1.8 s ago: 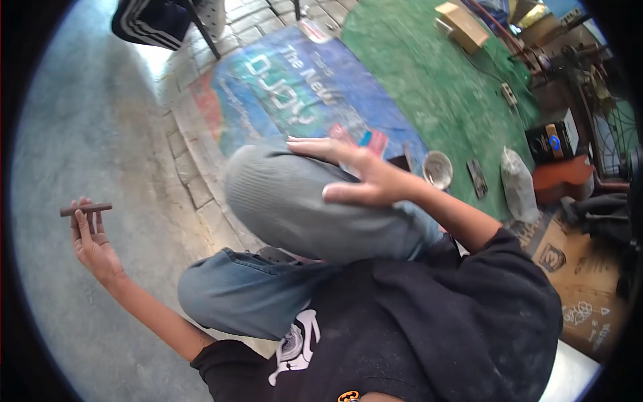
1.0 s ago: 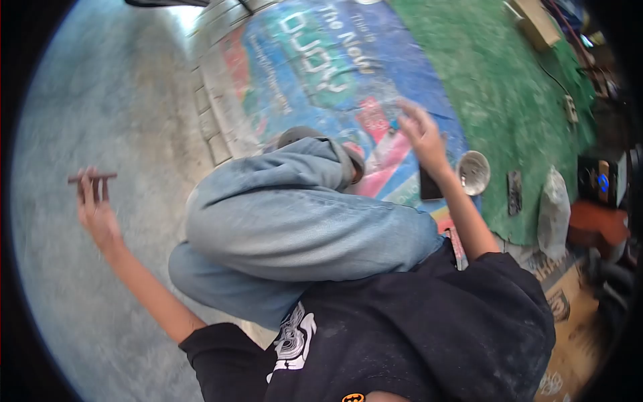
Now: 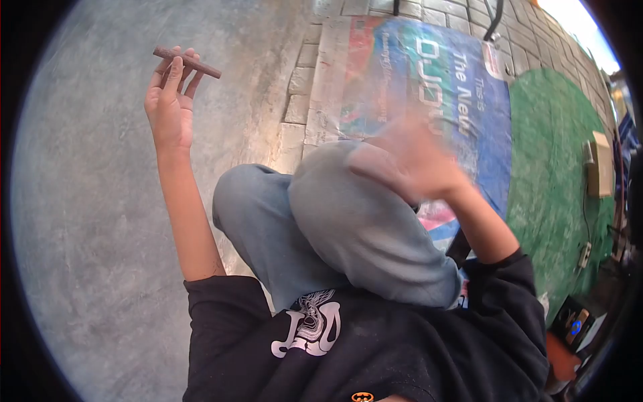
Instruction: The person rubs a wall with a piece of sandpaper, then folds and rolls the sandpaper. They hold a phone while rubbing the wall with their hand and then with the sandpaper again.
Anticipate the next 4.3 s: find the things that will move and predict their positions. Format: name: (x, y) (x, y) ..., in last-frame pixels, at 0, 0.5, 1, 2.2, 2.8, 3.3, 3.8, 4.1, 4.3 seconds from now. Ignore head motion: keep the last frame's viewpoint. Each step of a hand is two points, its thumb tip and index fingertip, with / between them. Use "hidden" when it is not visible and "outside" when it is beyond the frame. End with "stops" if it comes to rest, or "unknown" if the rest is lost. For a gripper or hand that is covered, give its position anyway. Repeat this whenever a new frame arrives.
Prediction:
rolled brown sandpaper: (187, 62) (184, 72) hidden hidden hidden (73, 344) (108, 220) (92, 229) (89, 239)
black smartphone: (459, 247) (459, 247) (459, 247) (459, 247) (495, 194) (425, 166) (343, 183) (383, 166) (376, 167)
left hand: (187, 56)/(186, 48) (173, 69)/(172, 64) (153, 92)/(155, 82) unknown
right hand: (405, 103)/(382, 77) (311, 31)/(311, 46) (466, 97)/(466, 112) (466, 233)/(472, 237) (498, 172)/(489, 171) (446, 188)/(476, 132) (380, 206)/(440, 118) (435, 168)/(455, 114) (436, 186)/(443, 115)

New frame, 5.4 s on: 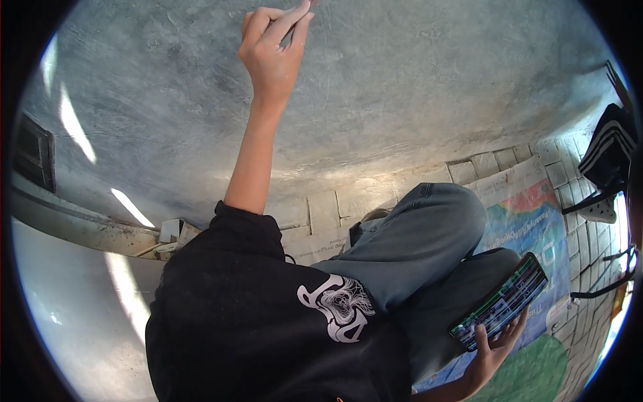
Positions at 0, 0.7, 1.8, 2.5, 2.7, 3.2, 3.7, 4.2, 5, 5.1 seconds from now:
left hand: (309, 18)/(310, 5) (322, 11)/(322, 5) (358, 2)/(357, 2) (348, 17)/(348, 13) (351, 14)/(353, 9) (346, 24)/(348, 21) (351, 34)/(357, 28) (372, 15)/(376, 9) (365, 23)/(363, 22) (357, 32)/(355, 31)
right hand: (483, 326)/(525, 304) (479, 323)/(527, 303) (511, 321)/(523, 306) (492, 328)/(525, 302) (477, 328)/(525, 301) (456, 331)/(527, 309) (449, 311)/(516, 317) (465, 311)/(528, 316) (487, 326)/(530, 314) (488, 326)/(529, 315)

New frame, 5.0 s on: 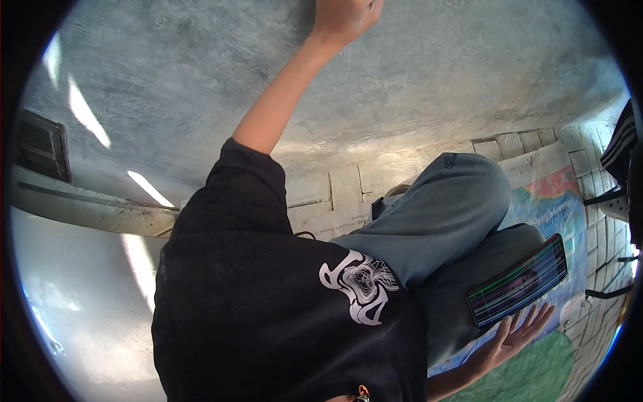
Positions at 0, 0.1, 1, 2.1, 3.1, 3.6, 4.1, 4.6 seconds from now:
right hand: (509, 316)/(551, 307) (511, 315)/(550, 308) (552, 296)/(562, 230) (554, 289)/(559, 236) (557, 288)/(559, 231) (558, 292)/(568, 227) (518, 301)/(563, 295) (489, 297)/(546, 300)

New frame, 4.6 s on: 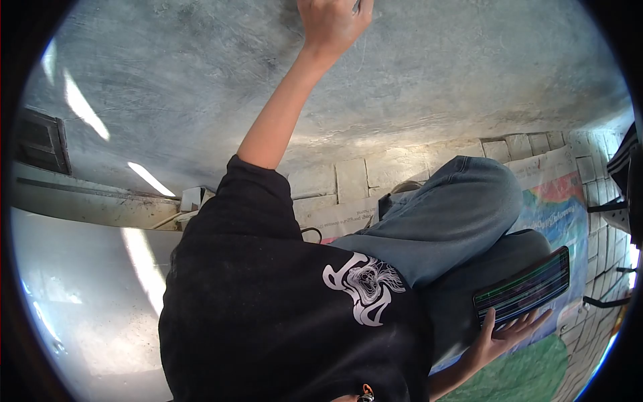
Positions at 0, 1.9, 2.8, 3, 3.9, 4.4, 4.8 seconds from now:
rolled brown sandpaper: (357, 7) hidden outside outside outside (402, 2) outside
right hand: (495, 305)/(548, 311) (523, 319)/(547, 311) (524, 319)/(545, 305) (525, 320)/(547, 310) (534, 327)/(545, 311) (539, 339)/(546, 326) (528, 325)/(545, 311)

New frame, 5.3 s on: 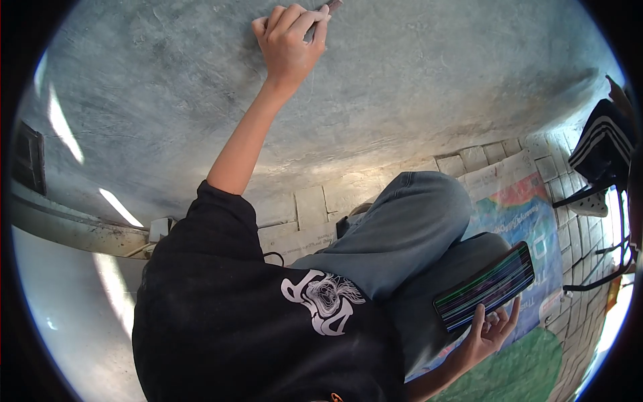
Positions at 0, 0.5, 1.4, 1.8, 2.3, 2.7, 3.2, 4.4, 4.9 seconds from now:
rolled brown sandpaper: (321, 17) (312, 30) (317, 39) (322, 39) (324, 38) (328, 39) hidden (325, 39) (325, 38)
left hand: (328, 18)/(326, 14) (325, 20)/(322, 18) (331, 31)/(329, 28) (331, 37)/(332, 32) (330, 40)/(330, 34) (344, 29)/(341, 25) (386, 4)/(381, 7) (333, 27)/(331, 28) outside
right hand: (484, 309)/(518, 299) (459, 329)/(505, 302) (456, 323)/(507, 300) (455, 323)/(508, 300) (454, 324)/(507, 300) (454, 324)/(507, 300) (451, 324)/(505, 299) (486, 316)/(507, 301) (494, 318)/(513, 301)

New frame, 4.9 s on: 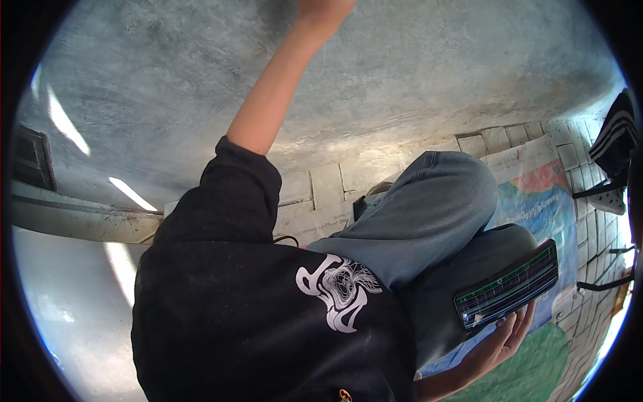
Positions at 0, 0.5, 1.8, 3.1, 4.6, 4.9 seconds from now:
rolled brown sandpaper: (335, 4) (335, 3) outside outside (293, 3) (294, 3)
left hand: outside outside (330, 2)/outside outside (300, 3)/outside (301, 3)/outside
right hand: (513, 317)/(533, 300) (515, 313)/(534, 297) (475, 307)/(554, 305) (528, 310)/(554, 288) (498, 283)/(556, 294) (501, 287)/(556, 296)

